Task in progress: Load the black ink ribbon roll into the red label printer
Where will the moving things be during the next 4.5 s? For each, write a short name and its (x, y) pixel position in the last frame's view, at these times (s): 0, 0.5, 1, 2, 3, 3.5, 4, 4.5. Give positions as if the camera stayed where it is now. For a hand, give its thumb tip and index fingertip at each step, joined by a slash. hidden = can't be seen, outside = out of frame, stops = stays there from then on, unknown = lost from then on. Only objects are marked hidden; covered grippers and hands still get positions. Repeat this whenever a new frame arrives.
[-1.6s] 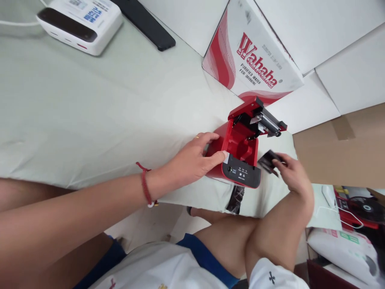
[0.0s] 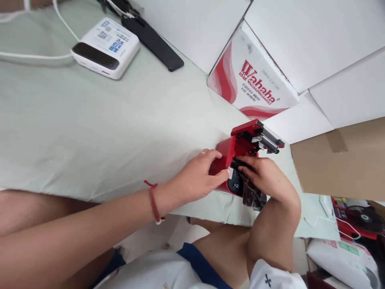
black ink ribbon roll: (245, 175) (245, 169) (244, 183) (254, 187) (241, 189) (242, 178) (259, 169) (233, 217)
left hand: (228, 169)/(225, 160) (226, 170)/(225, 160) (235, 194)/(250, 181) (226, 170)/(244, 164) (232, 171)/(226, 135) (227, 171)/(229, 146) (228, 171)/(227, 151) (227, 171)/(227, 152)
right hand: (241, 166)/(231, 158) (293, 155)/(295, 145) (282, 150)/(279, 135) (258, 178)/(250, 175) (252, 197)/(242, 188) (241, 163)/(233, 155) (263, 179)/(259, 166) (259, 189)/(256, 182)

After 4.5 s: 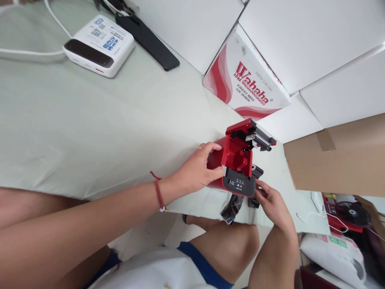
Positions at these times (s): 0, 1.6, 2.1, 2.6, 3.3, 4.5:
black ink ribbon roll: (256, 178) (240, 165) (238, 174) (240, 187) (241, 183) (241, 183)
left hand: (222, 168)/(223, 151) (225, 201)/(244, 196) (231, 197)/(241, 197) (233, 197)/(241, 195) (222, 172)/(240, 161) (225, 170)/(229, 141)
right hand: (253, 187)/(251, 181) (239, 162)/(234, 154) (264, 147)/(271, 130) (256, 175)/(254, 160) (262, 186)/(260, 166) (249, 190)/(252, 172)

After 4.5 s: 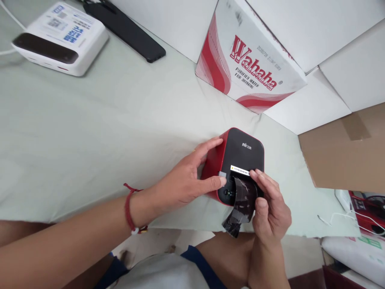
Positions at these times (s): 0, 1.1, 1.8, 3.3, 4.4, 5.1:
black ink ribbon roll: (245, 195) (245, 195) (245, 195) (243, 159) (264, 206) (254, 234)
black ink ribbon roll: (233, 223) (233, 223) (233, 223) (233, 223) (233, 223) (239, 179)
left hand: (224, 176)/(227, 139) (229, 176)/(222, 143) (228, 177)/(223, 141) (228, 175)/(216, 161) (226, 176)/(215, 164) (214, 188)/(228, 168)
right hand: (256, 199)/(259, 177) (250, 203)/(245, 182) (262, 198)/(252, 186) (249, 159)/(247, 147) (267, 196)/(262, 184) (241, 158)/(231, 146)

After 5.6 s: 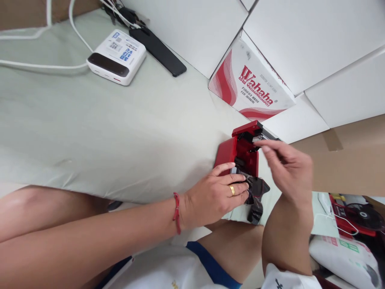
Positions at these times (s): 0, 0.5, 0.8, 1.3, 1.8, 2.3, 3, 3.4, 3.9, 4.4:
red label printer with black lid: (241, 162) (240, 162) (242, 163) (243, 162) (245, 161) (243, 163) (245, 165) (244, 164) (250, 167) (245, 167)
left hand: (241, 196)/(247, 196) (246, 203)/(250, 204) (244, 202)/(248, 203) (229, 177)/(251, 170) (220, 165)/(242, 164) (216, 161)/(242, 157) (220, 161)/(241, 159) (233, 169)/(239, 134) (237, 172)/(236, 141) (236, 172)/(230, 136)
right hand: (263, 147)/(255, 144) (262, 154)/(259, 143) (256, 177)/(250, 162) (254, 177)/(247, 167) (252, 174)/(245, 167) (252, 180)/(247, 169) (264, 182)/(259, 172) (286, 183)/(283, 172) (264, 157)/(256, 153) (263, 159)/(252, 158)

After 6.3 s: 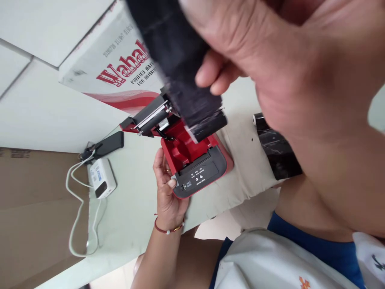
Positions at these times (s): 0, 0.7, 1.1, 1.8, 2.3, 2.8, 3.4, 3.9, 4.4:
red label printer with black lid: (192, 157) (192, 151) (192, 151) (189, 153) (190, 154) (191, 152) (185, 155) (185, 161) (183, 154)
black ink ribbon roll: (274, 144) (274, 144) (244, 149) (190, 158) (188, 155) (190, 162) (196, 164) (203, 176) (200, 185)
left hand: (175, 176)/(163, 149) (175, 175)/(162, 149) (175, 177)/(162, 150) (176, 176)/(162, 150) (175, 178)/(162, 150) (176, 177)/(163, 150) (206, 197)/(203, 186) (205, 205)/(219, 200) (155, 192)/(152, 167)

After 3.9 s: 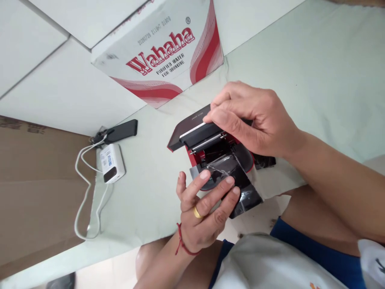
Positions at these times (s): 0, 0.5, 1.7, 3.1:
red label printer with black lid: (214, 153) (212, 146) (206, 142) (211, 143)
black ink ribbon roll: (226, 170) (227, 178) (213, 146) (217, 156)
left hand: (223, 200)/(240, 195) (179, 179)/(181, 154) (200, 167)/(174, 134) (199, 166)/(186, 143)
right hand: (208, 112)/(211, 135) (230, 143)/(231, 159) (210, 185)/(226, 180) (223, 140)/(210, 142)

